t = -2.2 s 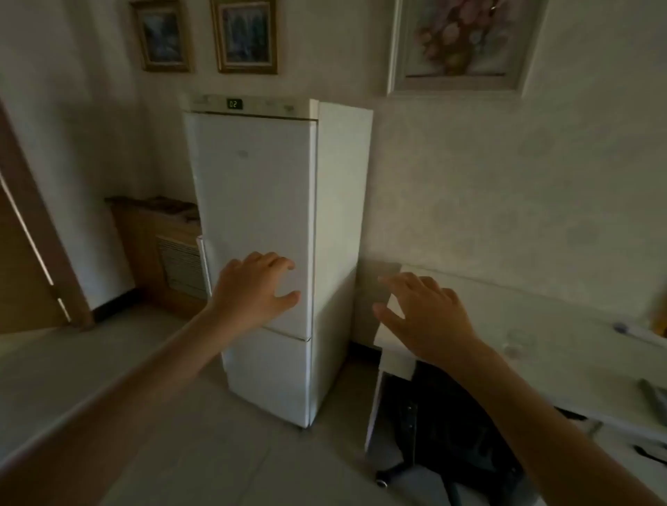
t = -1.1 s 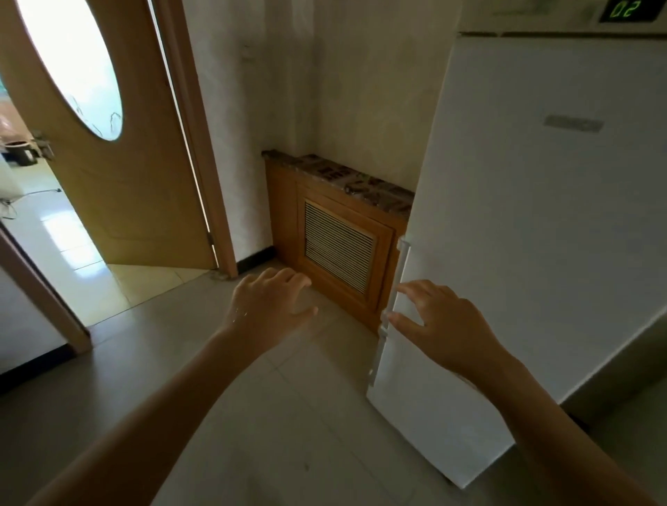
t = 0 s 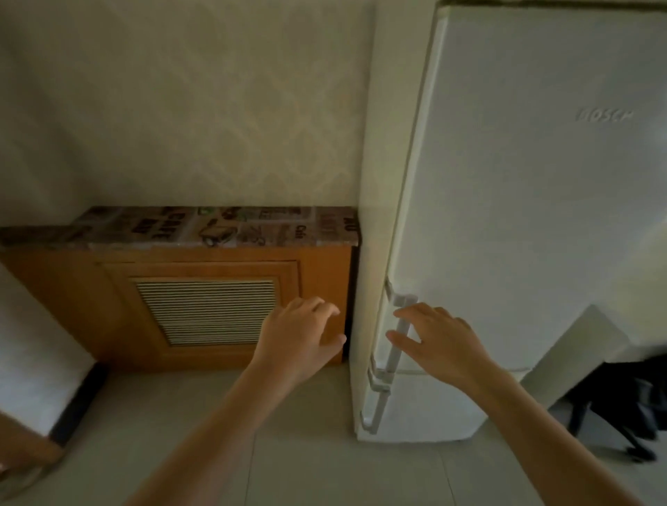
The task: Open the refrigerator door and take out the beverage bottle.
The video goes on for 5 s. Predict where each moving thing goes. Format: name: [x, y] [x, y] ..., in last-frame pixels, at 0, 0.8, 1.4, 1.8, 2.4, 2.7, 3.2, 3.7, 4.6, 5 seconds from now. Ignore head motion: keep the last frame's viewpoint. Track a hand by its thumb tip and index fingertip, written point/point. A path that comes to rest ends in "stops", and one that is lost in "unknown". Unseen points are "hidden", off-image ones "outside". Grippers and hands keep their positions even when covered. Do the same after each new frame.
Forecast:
white upper refrigerator door: [500, 219] [509, 227] [507, 222] [508, 230] [634, 303] outside outside outside outside outside
clear bottle of dark red drink: hidden hidden hidden hidden [510, 272] [510, 272] [510, 272] outside outside hidden
left hand: [351, 329]/[343, 302] [417, 208]/[407, 171] [421, 209]/[409, 173] [426, 214]/[417, 183] [582, 368]/[603, 309] [655, 453]/outside outside outside outside unknown
right hand: [387, 326]/[393, 306] [384, 281]/[396, 296] [385, 281]/[401, 306] [389, 294]/[408, 321] [494, 434]/[502, 438] [569, 465]/[588, 495] outside outside outside outside

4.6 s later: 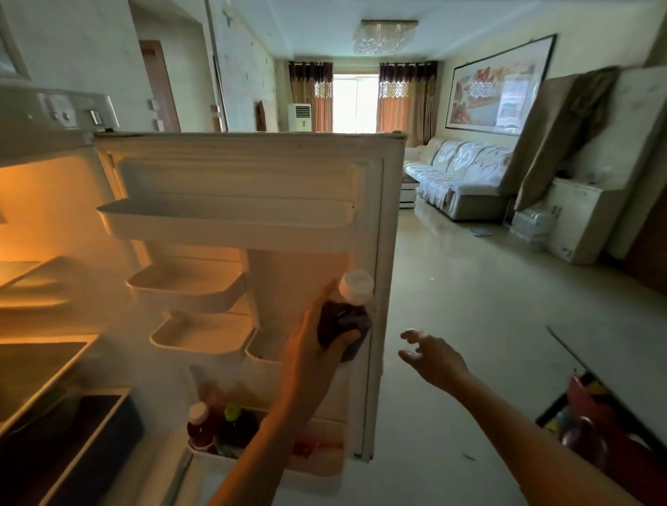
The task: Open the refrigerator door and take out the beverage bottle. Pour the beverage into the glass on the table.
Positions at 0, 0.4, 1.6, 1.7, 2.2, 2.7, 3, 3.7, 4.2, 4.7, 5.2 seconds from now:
clear bottle of dark red drink: [345, 321] [496, 373] [510, 284] [493, 277] [421, 247] [351, 236] [327, 225] [266, 234] [233, 239] [216, 243] [214, 238]
white bottle cap: [356, 285] [519, 319] [527, 249] [508, 243] [435, 212] [363, 203] [336, 193] [272, 200] [239, 201] [217, 204] [213, 201]
left hand: [353, 333]/[331, 281] [469, 360]/[454, 308] [496, 294]/[476, 264] [482, 287]/[464, 260] [423, 247]/[407, 230] [359, 232]/[346, 217] [334, 219]/[324, 205] [280, 215]/[266, 208] [245, 221]/[232, 210] [227, 218]/[214, 211] [225, 213]/[209, 209]
right hand: [397, 351]/[401, 333] [495, 394]/[491, 370] [536, 311]/[525, 294] [515, 298]/[504, 284] [442, 247]/[432, 241] [374, 228]/[366, 225] [347, 218]/[340, 217] [281, 211]/[274, 212] [234, 197]/[224, 202] [212, 204]/[211, 204] [210, 205]/[207, 204]

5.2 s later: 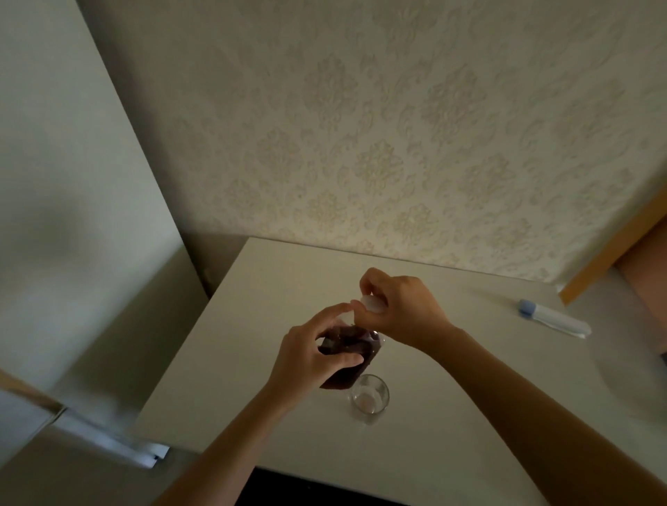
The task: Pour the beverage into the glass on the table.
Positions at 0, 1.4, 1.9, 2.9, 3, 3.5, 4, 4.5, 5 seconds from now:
clear bottle of dark red drink: [349, 351] [338, 366] [329, 363] [330, 370] [329, 373] [325, 390] [317, 390] [309, 384] [316, 318]
white bottle cap: [372, 307] [359, 325] [347, 324] [384, 331] [397, 351] [415, 417] [414, 418] stops
small clear drinking glass: [369, 396] [369, 396] [369, 396] [369, 396] [369, 396] [369, 396] [369, 396] [368, 396] [388, 320]
left hand: [365, 358]/[353, 307] [347, 373]/[344, 320] [340, 370]/[337, 318] [340, 385]/[334, 335] [335, 389]/[332, 341] [329, 405]/[326, 358] [321, 407]/[319, 360] [316, 398]/[314, 351] [326, 328]/[337, 275]
right hand: [348, 304]/[366, 294] [351, 336]/[330, 299] [337, 329]/[324, 302] [373, 341]/[373, 323] [388, 362]/[387, 342] [403, 429]/[406, 398] [368, 426]/[385, 365] [356, 414]/[364, 368] [372, 340]/[383, 285]

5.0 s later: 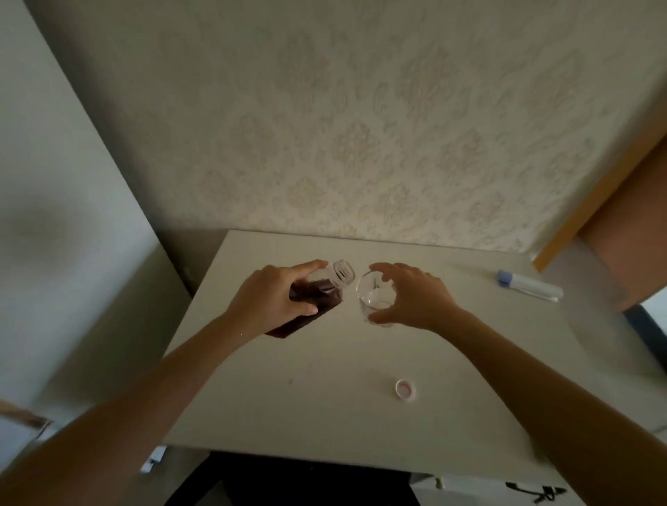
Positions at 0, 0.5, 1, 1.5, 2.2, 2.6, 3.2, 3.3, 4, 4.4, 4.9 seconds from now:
clear bottle of dark red drink: [307, 300] [315, 283] [324, 284] [326, 282] [323, 287] [317, 305] [299, 347] [297, 348] [304, 354] [305, 357] [305, 360]
white bottle cap: [404, 389] [404, 389] [404, 389] [404, 389] [404, 389] [404, 389] hidden hidden hidden [402, 386] [409, 357]
small clear drinking glass: [377, 297] [383, 293] [381, 301] [380, 302] [375, 311] [374, 312] [361, 340] [359, 344] [359, 345] [350, 355] [350, 355]
left hand: [318, 309]/[324, 257] [321, 289]/[346, 245] [323, 287]/[352, 262] [327, 282]/[350, 265] [326, 286]/[353, 260] [325, 311]/[336, 263] [303, 359]/[297, 319] [301, 360]/[295, 322] [305, 366]/[294, 332] [306, 372]/[297, 337] [308, 375]/[298, 337]
right hand: [364, 317]/[370, 263] [368, 311]/[374, 254] [366, 312]/[368, 262] [365, 307]/[368, 264] [358, 315]/[363, 268] [357, 319]/[366, 271] [349, 362]/[362, 326] [346, 366]/[362, 333] [348, 382]/[364, 337] [388, 396]/[401, 349] [397, 359]/[405, 346]

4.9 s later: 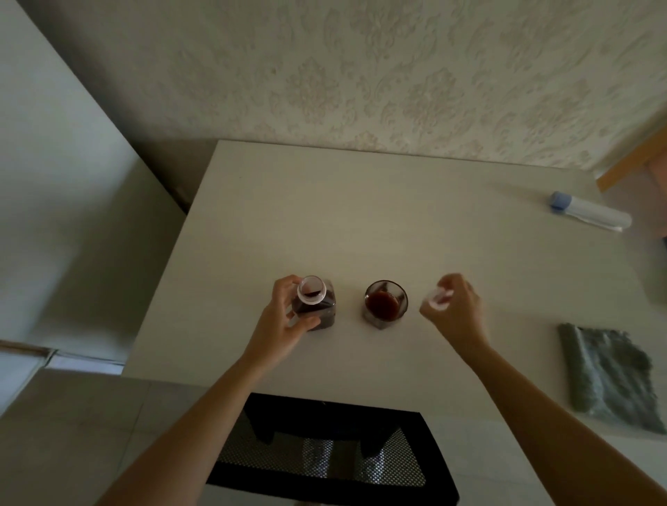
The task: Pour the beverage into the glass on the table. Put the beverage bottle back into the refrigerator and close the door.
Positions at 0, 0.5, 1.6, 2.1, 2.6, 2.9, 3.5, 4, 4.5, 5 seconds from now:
clear bottle of dark red drink: [315, 306] [314, 308] [312, 310] [312, 311] [309, 311] [311, 311] [306, 306] [246, 288] [133, 376] outside
white bottle cap: [439, 299] [305, 289] [305, 296] [300, 290] [299, 286] [299, 284] [299, 280] [225, 257] outside hidden
left hand: [319, 322]/[306, 280] [319, 318]/[301, 279] [317, 319]/[302, 278] [317, 319]/[302, 279] [321, 311]/[296, 284] [320, 318]/[300, 285] [315, 314]/[292, 281] [252, 300]/[224, 258] [155, 389]/[78, 322] outside
right hand: [425, 303]/[435, 287] [305, 301]/[300, 276] [314, 297]/[295, 291] [292, 294]/[303, 274] [285, 261]/[305, 257] [286, 289]/[291, 276] [302, 266]/[314, 251] [339, 288]/[340, 250] [295, 350]/[288, 286] outside

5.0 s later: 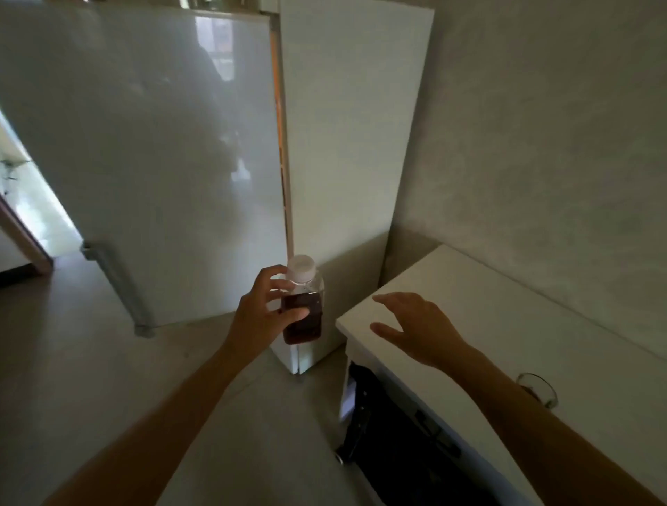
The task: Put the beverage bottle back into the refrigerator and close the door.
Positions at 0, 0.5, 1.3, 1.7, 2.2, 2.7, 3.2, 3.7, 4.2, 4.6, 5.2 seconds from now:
white upper refrigerator door: [167, 172] [167, 172] [167, 172] [167, 172] [167, 172] [167, 172] [167, 172] [167, 172] [167, 172] [178, 195] [175, 193]
clear bottle of dark red drink: [302, 307] [29, 337] outside outside [34, 183] [105, 156] [84, 104] [84, 97] [101, 120] [81, 94] [81, 94]
white bottle cap: [301, 268] outside outside outside [18, 153] [112, 140] [124, 110] [126, 114] [125, 144] [106, 121] hidden
left hand: [306, 313]/[292, 273] outside outside outside [13, 177]/[10, 156] [100, 157]/[111, 141] [120, 131]/[123, 110] [128, 138]/[133, 114] [134, 165]/[142, 143] [104, 130]/[112, 111] [62, 74]/[72, 61]
right hand: [370, 322]/[372, 291] [91, 321]/[106, 293] outside outside [45, 178]/[72, 175] [97, 161]/[126, 170] [84, 143]/[107, 161] [98, 153]/[108, 154] [86, 144]/[87, 140] [59, 145]/[35, 129] [63, 143]/[47, 140]

